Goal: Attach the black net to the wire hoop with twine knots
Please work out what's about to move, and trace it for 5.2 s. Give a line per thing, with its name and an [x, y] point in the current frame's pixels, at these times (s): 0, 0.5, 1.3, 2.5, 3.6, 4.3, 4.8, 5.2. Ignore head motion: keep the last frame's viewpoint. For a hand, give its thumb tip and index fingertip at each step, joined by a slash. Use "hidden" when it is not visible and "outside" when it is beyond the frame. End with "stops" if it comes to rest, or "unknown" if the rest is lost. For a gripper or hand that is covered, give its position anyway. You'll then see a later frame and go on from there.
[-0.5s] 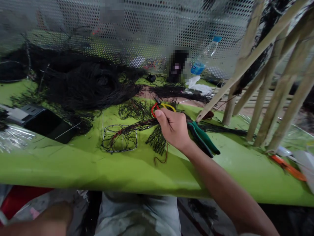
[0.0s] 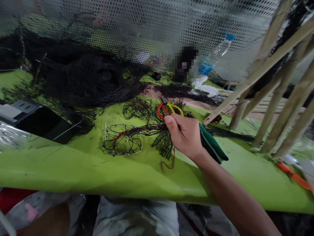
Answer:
black net bundle with wire hoop and twine: [133, 134] [132, 135] [154, 135] [147, 123] [132, 142] [137, 133] [130, 137] [131, 144]
right hand: [165, 116]/[176, 132] [166, 118]/[179, 134] [163, 121]/[177, 138] [159, 127]/[157, 131] [156, 127]/[150, 126] [157, 131]/[155, 134] [158, 126]/[169, 136] [158, 125]/[160, 134]

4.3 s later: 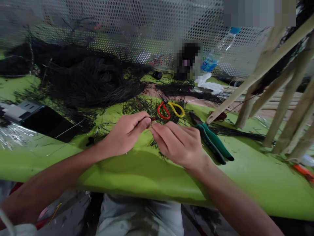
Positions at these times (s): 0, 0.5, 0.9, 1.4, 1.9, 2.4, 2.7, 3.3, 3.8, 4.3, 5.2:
black net bundle with wire hoop and twine: [135, 131] [127, 135] [128, 142] [123, 130] [120, 131] [128, 139] [119, 134] [123, 149] [124, 148] [132, 151] [125, 148]
left hand: [153, 117]/[144, 129] [157, 135]/[147, 145] [152, 120]/[146, 134] [149, 120]/[146, 132] [148, 124]/[145, 130] [159, 135]/[155, 148] [153, 123]/[151, 130] [154, 131]/[152, 147] [151, 114]/[144, 129] [151, 121]/[142, 138] [146, 119]/[153, 125]
right hand: [154, 128]/[153, 132] [154, 123]/[167, 134] [156, 122]/[158, 132] [154, 127]/[153, 134] [155, 124]/[157, 132] [158, 124]/[160, 135] [158, 123]/[160, 127] [152, 128]/[156, 133] [153, 130]/[155, 138] [154, 129]/[158, 133] [153, 133]/[154, 139]

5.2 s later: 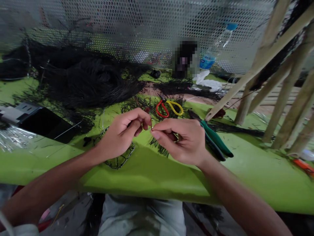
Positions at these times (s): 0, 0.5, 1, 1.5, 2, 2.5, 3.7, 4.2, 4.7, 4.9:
black net bundle with wire hoop and twine: [124, 147] [123, 146] [123, 149] [125, 150] [124, 145] [125, 146] [130, 148] [133, 151] [130, 154] [130, 155]
left hand: [144, 118]/[151, 124] [144, 115]/[146, 127] [146, 124]/[147, 134] [151, 132]/[148, 146] [146, 121]/[144, 133] [146, 121]/[145, 134] [147, 124]/[154, 113] [147, 128]/[158, 108] [143, 129]/[154, 133] [141, 132]/[144, 138]
right hand: [150, 131]/[152, 137] [153, 124]/[155, 128] [151, 117]/[153, 120] [148, 121]/[146, 125] [148, 138]/[152, 137] [152, 123]/[148, 121] [154, 118]/[160, 112] [153, 121]/[150, 117] [149, 130]/[143, 126] [149, 130]/[141, 125]

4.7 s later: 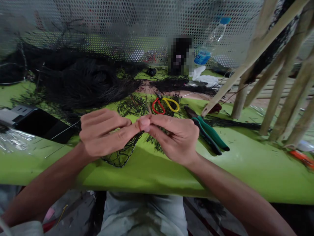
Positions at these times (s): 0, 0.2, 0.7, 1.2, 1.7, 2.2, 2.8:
black net bundle with wire hoop and twine: [124, 149] [124, 151] [122, 151] [122, 151] [125, 149] [122, 150] [133, 138]
left hand: [136, 126]/[147, 129] [135, 129]/[138, 135] [135, 125]/[136, 128] [138, 125]/[144, 123] [136, 120]/[150, 109] [138, 122]/[138, 128] [134, 119]/[133, 120]
right hand: [141, 126]/[135, 123] [142, 126]/[133, 121] [141, 126]/[135, 121] [146, 118]/[139, 112] [144, 119]/[140, 114] [140, 127]/[134, 121] [156, 105]/[153, 100]

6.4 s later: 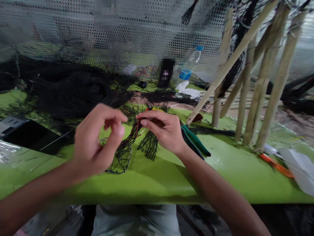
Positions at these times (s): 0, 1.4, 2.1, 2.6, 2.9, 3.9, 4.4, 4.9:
black net bundle with wire hoop and twine: [125, 147] [112, 150] [110, 151] [107, 151] [108, 152] [108, 156] [109, 156] [112, 154]
right hand: [140, 121]/[136, 117] [134, 130]/[141, 146] [137, 145]/[156, 158] [137, 131]/[144, 145] [130, 137]/[136, 146] [137, 124]/[136, 129] [137, 127]/[136, 139] [136, 128]/[128, 125]

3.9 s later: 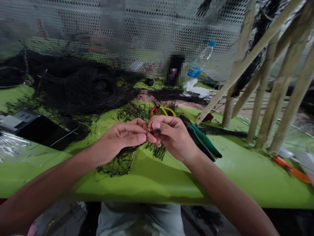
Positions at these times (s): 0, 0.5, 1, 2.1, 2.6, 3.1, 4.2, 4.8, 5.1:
left hand: [150, 136]/[157, 141] [145, 135]/[154, 130] [147, 134]/[152, 132] [140, 131]/[142, 133] [141, 133]/[143, 136] [142, 133]/[145, 136] [140, 134]/[146, 138] [144, 132]/[146, 133] [140, 131]/[143, 132]
right hand: [152, 122]/[151, 128] [153, 126]/[150, 138] [150, 126]/[142, 123] [147, 139]/[152, 121] [151, 135]/[148, 123] [150, 131]/[152, 119] [148, 138]/[142, 130] [154, 127]/[149, 126] [154, 129]/[146, 125]

